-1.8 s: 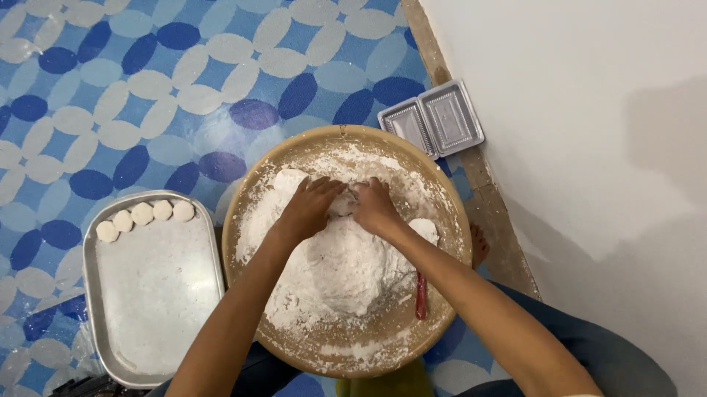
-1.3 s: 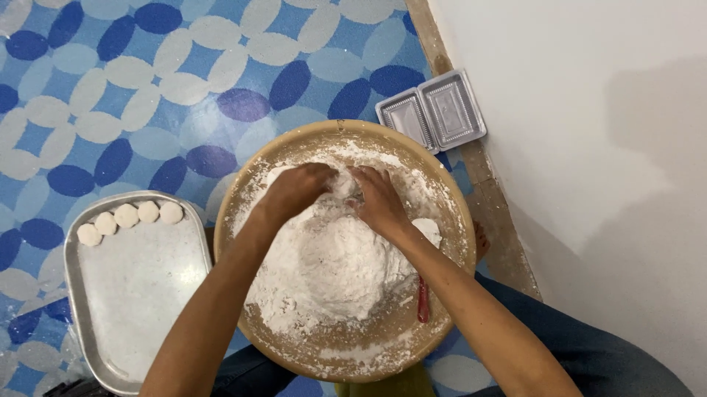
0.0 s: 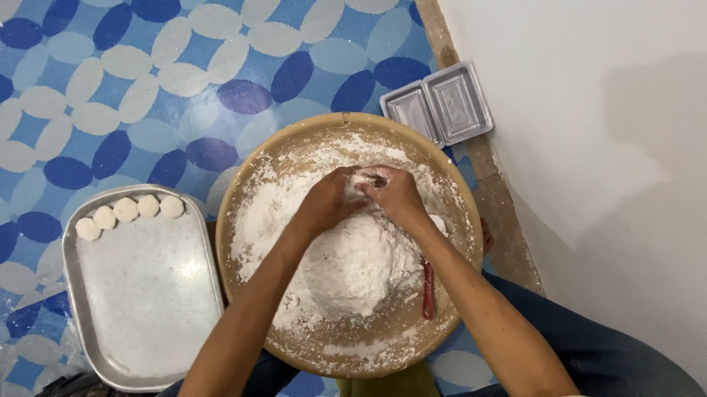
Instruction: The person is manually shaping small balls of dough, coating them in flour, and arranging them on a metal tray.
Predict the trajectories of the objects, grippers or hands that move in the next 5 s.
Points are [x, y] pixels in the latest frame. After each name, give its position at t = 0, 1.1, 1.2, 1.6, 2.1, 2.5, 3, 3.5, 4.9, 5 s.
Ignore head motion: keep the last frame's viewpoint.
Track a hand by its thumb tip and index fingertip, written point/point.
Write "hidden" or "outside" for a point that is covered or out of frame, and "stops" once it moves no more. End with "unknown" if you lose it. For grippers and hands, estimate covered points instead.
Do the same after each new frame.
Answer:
left hand: [365, 205]/[355, 171] [356, 188]/[357, 175] [356, 188]/[357, 176] [355, 188]/[353, 169] [358, 187]/[359, 179] [363, 161]/[362, 145] [337, 198]/[341, 193] [302, 268]/[329, 228] [348, 277]/[344, 251] [347, 278]/[344, 252]
right hand: [361, 188]/[364, 174] [378, 187]/[382, 175] [385, 178]/[388, 171] [365, 186]/[383, 138] [383, 182]/[387, 167] [388, 184]/[411, 138] [338, 251]/[372, 172] [374, 245]/[364, 231] [393, 296]/[386, 282] [383, 314]/[375, 295]

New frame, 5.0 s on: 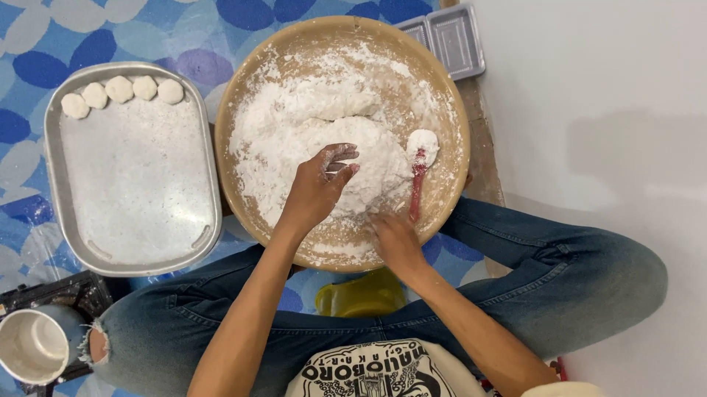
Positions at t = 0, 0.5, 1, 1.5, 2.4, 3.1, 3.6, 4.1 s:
left hand: [357, 167]/[354, 149] [351, 165]/[348, 150] [337, 162]/[335, 147] [301, 183]/[301, 170] [309, 214]/[297, 199] [308, 217]/[296, 207] [309, 218]/[295, 207] [405, 231]/[386, 234]
right hand: [375, 234]/[370, 215] [348, 261]/[349, 236] [333, 263]/[337, 233] [292, 259]/[294, 229] [353, 234]/[354, 227] [409, 146]/[427, 126] [415, 144]/[426, 126] [424, 155]/[415, 139]

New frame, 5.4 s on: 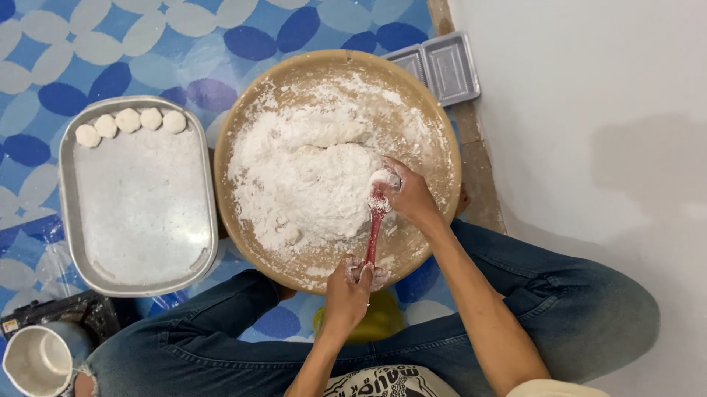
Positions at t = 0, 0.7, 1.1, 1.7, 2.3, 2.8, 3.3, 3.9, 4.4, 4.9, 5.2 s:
red plastic spoon: [377, 216] [356, 221] [339, 204] [329, 206] [327, 207] [322, 207] [323, 205] [272, 180] [277, 184] [328, 202] [335, 218]
left hand: [368, 269]/[369, 267] [334, 276]/[340, 272] [297, 254]/[303, 256] [271, 240]/[276, 241] [279, 249]/[287, 251] [281, 253]/[289, 252] [281, 249]/[285, 246] [229, 226]/[229, 223] [230, 229]/[231, 224] [289, 242]/[296, 228] [325, 257]/[321, 241]
right hand: [377, 189]/[386, 161] [370, 223]/[360, 170] [364, 194]/[364, 167] [357, 206]/[352, 176] [355, 192]/[357, 166] [353, 185]/[359, 161] [375, 168]/[378, 155] [350, 193]/[365, 169] [367, 183]/[355, 179] [379, 166]/[377, 161] [360, 194]/[374, 156]

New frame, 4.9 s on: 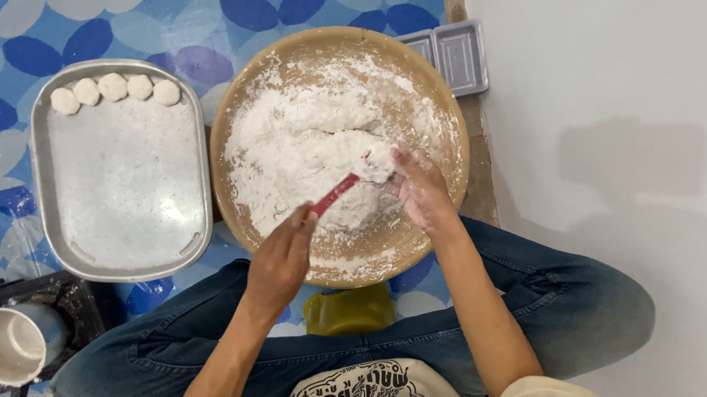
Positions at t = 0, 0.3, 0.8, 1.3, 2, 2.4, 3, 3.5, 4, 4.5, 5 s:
red plastic spoon: [347, 184] [349, 201] [355, 206] [348, 207] [323, 199] [328, 199] [331, 201] [348, 197] [341, 210] [364, 198] [368, 222]
left hand: [304, 225]/[313, 210] [338, 241]/[333, 225] [345, 233]/[335, 251] [338, 231]/[330, 249] [295, 209]/[280, 248] [299, 200]/[264, 235] [308, 198]/[277, 224] [328, 195]/[332, 189] [352, 203]/[345, 172] [354, 183]/[337, 176] [315, 158]/[317, 155]
right hand: [396, 149]/[390, 144] [375, 177]/[389, 138] [369, 170]/[378, 147] [370, 173]/[369, 159] [380, 204]/[364, 170] [385, 201]/[374, 193] [383, 208]/[377, 197] [380, 194]/[370, 182] [390, 168]/[400, 140] [367, 191]/[372, 172] [374, 211]/[376, 188]

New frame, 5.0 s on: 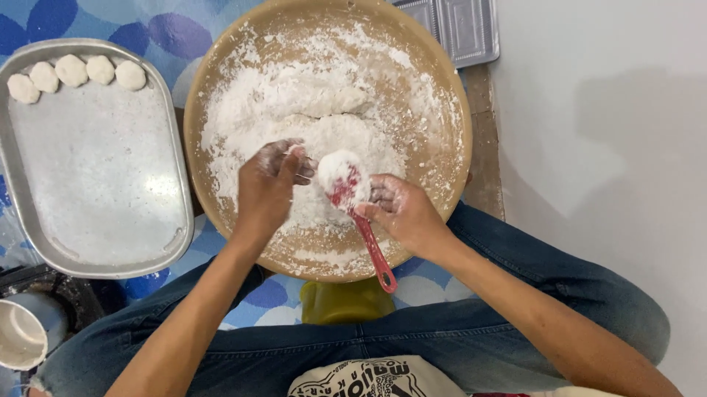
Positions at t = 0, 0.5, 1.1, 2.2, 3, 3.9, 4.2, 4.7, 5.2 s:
red plastic spoon: [359, 218] [360, 212] [358, 207] [420, 204] hidden hidden hidden hidden [427, 212]
left hand: [296, 153]/[301, 147] [337, 189]/[323, 153] [327, 177]/[319, 154] [304, 164]/[321, 147] [323, 168]/[317, 163] [317, 160]/[355, 160] [325, 187]/[340, 156] [294, 212]/[292, 200] [299, 215]/[293, 206]
right hand: [365, 208]/[368, 180] [346, 202]/[362, 153] [365, 169]/[360, 146] [400, 165]/[392, 157] [338, 166]/[340, 149] [331, 194]/[330, 90] [336, 182]/[318, 102] [359, 162]/[349, 148] [346, 192]/[339, 180]

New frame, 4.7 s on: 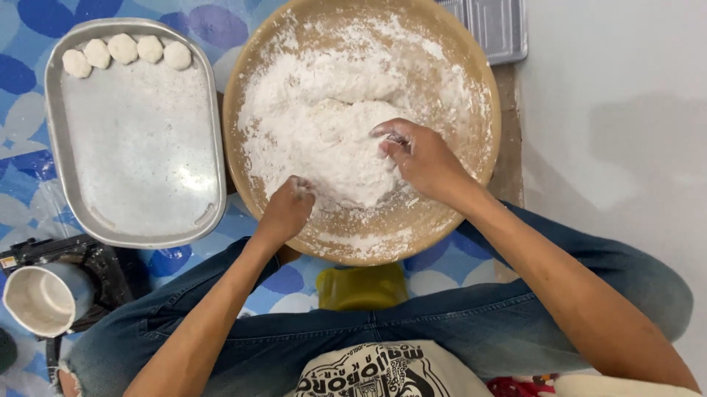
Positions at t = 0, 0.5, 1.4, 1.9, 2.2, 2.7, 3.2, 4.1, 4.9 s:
small lump of white dough: hidden [380, 171] [369, 182] [380, 185] [375, 178] [370, 172] [362, 159] hidden [362, 136]
left hand: [313, 196]/[311, 186] [319, 198]/[312, 190] [294, 122]/[355, 139] [302, 129]/[362, 147] [307, 127]/[368, 143] [313, 119]/[378, 134] [335, 129]/[366, 132] [333, 137]/[402, 139] [358, 135]/[371, 108]
right hand: [383, 146]/[374, 134] [372, 173]/[363, 163] [365, 192]/[352, 167] [372, 210]/[365, 170] [385, 190]/[372, 166] [367, 189]/[363, 153] [370, 172]/[348, 137] [363, 151]/[343, 61] [376, 168]/[368, 101]

